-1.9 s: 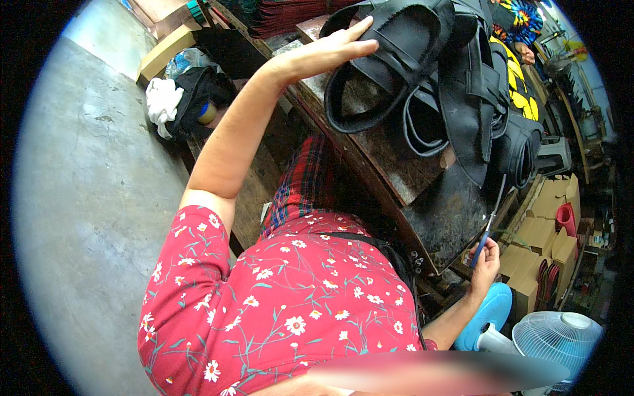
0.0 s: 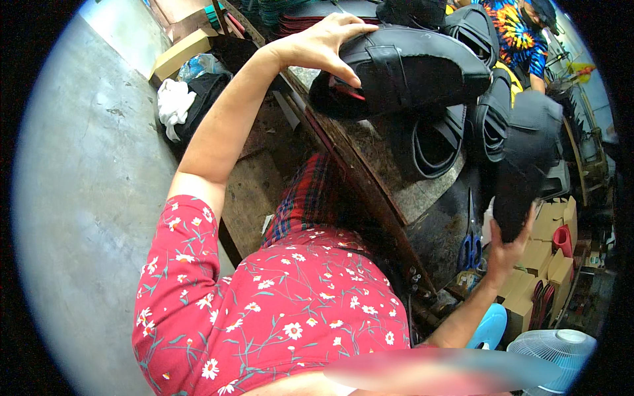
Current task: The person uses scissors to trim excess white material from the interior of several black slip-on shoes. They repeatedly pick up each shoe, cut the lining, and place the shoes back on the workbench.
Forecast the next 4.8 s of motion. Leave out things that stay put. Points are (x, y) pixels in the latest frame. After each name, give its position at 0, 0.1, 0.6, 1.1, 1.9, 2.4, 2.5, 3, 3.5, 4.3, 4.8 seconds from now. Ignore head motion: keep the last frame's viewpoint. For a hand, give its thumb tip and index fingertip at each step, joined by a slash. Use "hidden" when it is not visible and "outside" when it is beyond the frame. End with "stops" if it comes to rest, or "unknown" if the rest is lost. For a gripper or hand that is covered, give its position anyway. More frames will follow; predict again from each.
black loafer upper with strap: (414, 67) (415, 69) (416, 72) (399, 43) (353, 57) (327, 85) (324, 90) (329, 88) hidden hidden hidden
black loafer upper with strap: (525, 158) (494, 162) (491, 156) stops
black loafer upper with red and white lining: (335, 99) (335, 99) (335, 99) (335, 99) (335, 99) (423, 55) (424, 56) (499, 71) (373, 86) (364, 73) (364, 73)
left hand: (350, 82)/(377, 25) (351, 85)/(381, 28) (359, 78)/(378, 37) (353, 23)/(360, 25) (325, 55)/(331, 46) (279, 78)/(287, 65) (275, 80)/(285, 65) (303, 93)/(284, 63) (334, 87)/(326, 59) (380, 135)/(400, 96) (409, 170)/(423, 135)
right hand: (494, 220)/(529, 205) (481, 223)/(512, 199) (471, 207)/(493, 183) (482, 217)/(503, 199) (368, 110)/(373, 87) (374, 85)/(382, 72) (393, 77)/(396, 64) (533, 132)/(534, 115) (410, 136)/(392, 112) (465, 240)/(479, 229) (500, 221)/(510, 208)

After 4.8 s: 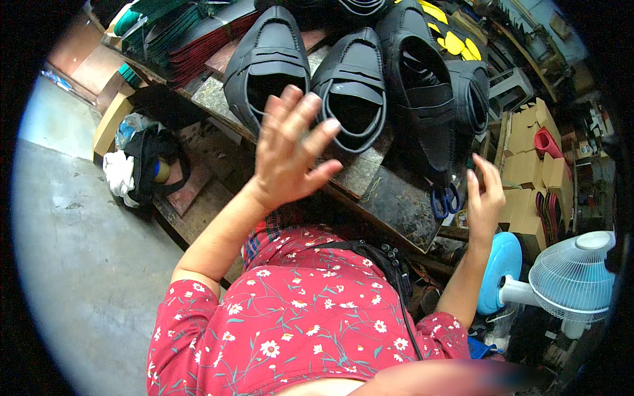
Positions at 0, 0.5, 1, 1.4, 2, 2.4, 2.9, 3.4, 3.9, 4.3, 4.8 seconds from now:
blue-handled scissors: (441, 190) (441, 190) (441, 190) (441, 190) (437, 175) (432, 192) (441, 196) (150, 217) (119, 208) (120, 203) (131, 185)
black loafer upper with strap: (426, 104) (422, 105) (495, 14) (438, 43) (440, 63) stops
black loafer upper with red and white lining: (267, 74) (267, 74) (267, 74) (267, 74) (267, 74) (267, 74) (294, 90) (306, 89) (321, 89) (323, 88) (317, 89)
nested stack of black loafer uppers: (350, 89) (350, 89) (350, 89) (351, 89) (357, 80) (358, 106) stops
left hand: (338, 164)/(337, 124) (348, 167)/(352, 141) (348, 164)/(354, 143) (348, 158)/(355, 139) (378, 151)/(389, 113) (326, 177)/(321, 151) (296, 177)/(286, 169) (258, 130)/(234, 109) (254, 98)/(253, 91) (249, 93)/(248, 92) (251, 107)/(247, 101)
right hand: (466, 174)/(473, 156) (403, 105)/(419, 79) (526, 67)/(529, 40) (478, 85)/(483, 54) (446, 193)/(457, 186) (442, 214)/(455, 204) (456, 212)/(463, 195) (423, 112)/(413, 71) (352, 43)/(329, 14) (336, 41)/(312, 13) (353, 29)/(321, 8)

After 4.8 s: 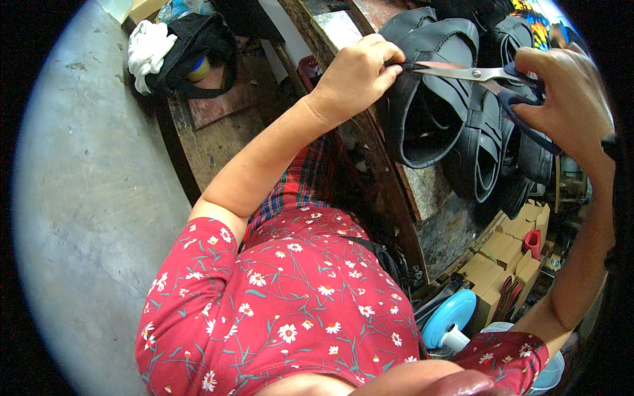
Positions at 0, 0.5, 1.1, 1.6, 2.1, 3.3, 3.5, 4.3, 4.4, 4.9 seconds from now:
blue-handled scissors: (485, 76) (490, 80) (545, 205) (520, 239) (522, 232) (521, 225) (520, 223) (465, 242) (459, 246) (465, 219)
black loafer upper with red and white lining: (431, 91) (427, 91) (428, 73) (469, 148) (467, 142) (462, 142) (459, 141) (403, 162) (407, 166) (418, 172)
left hand: (401, 68)/(399, 60) (410, 66)/(404, 51) (400, 150)/(393, 141) (434, 190)/(425, 185) (431, 184)/(419, 181) (424, 189)/(413, 185) (420, 190)/(413, 185) (393, 76)/(397, 114) (400, 85)/(405, 126) (438, 150)/(448, 122)
right hand: (533, 101)/(531, 71) (520, 105)/(525, 81) (508, 222)/(520, 210) (478, 250)/(497, 240) (476, 239)/(495, 232) (478, 236)/(495, 229) (477, 231)/(490, 227) (446, 266)/(460, 252) (443, 266)/(457, 252) (450, 243)/(461, 234)

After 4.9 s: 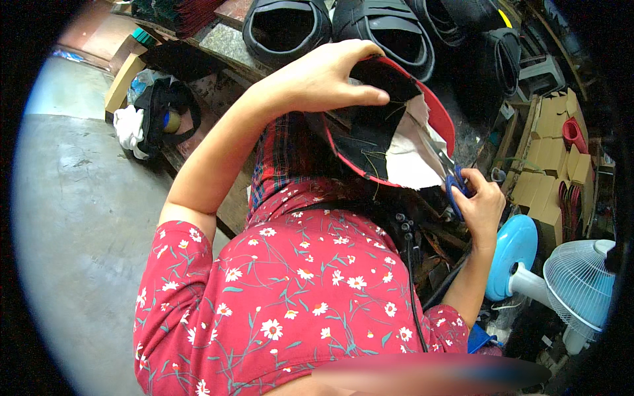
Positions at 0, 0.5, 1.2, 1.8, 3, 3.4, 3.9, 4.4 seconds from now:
blue-handled scissors: (444, 161) (446, 170) (439, 166) (437, 171) (442, 179) (443, 187) (543, 189) (495, 129)
black loafer upper with red and white lining: (388, 124) (384, 154) (372, 159) (365, 156) (406, 136) (411, 137) (439, 160) (402, 52)
left hand: (378, 94)/(381, 57) (355, 89)/(355, 79) (380, 115)/(377, 107) (352, 84)/(353, 74) (395, 142)/(393, 137) (407, 127)/(414, 119) (399, 203)/(402, 195) (368, 75)/(377, 64)
right hand: (453, 190)/(463, 176) (455, 190)/(465, 173) (460, 195)/(472, 172) (450, 198)/(462, 184) (453, 205)/(465, 182) (462, 212)/(472, 193) (528, 215)/(530, 194) (483, 153)/(480, 140)

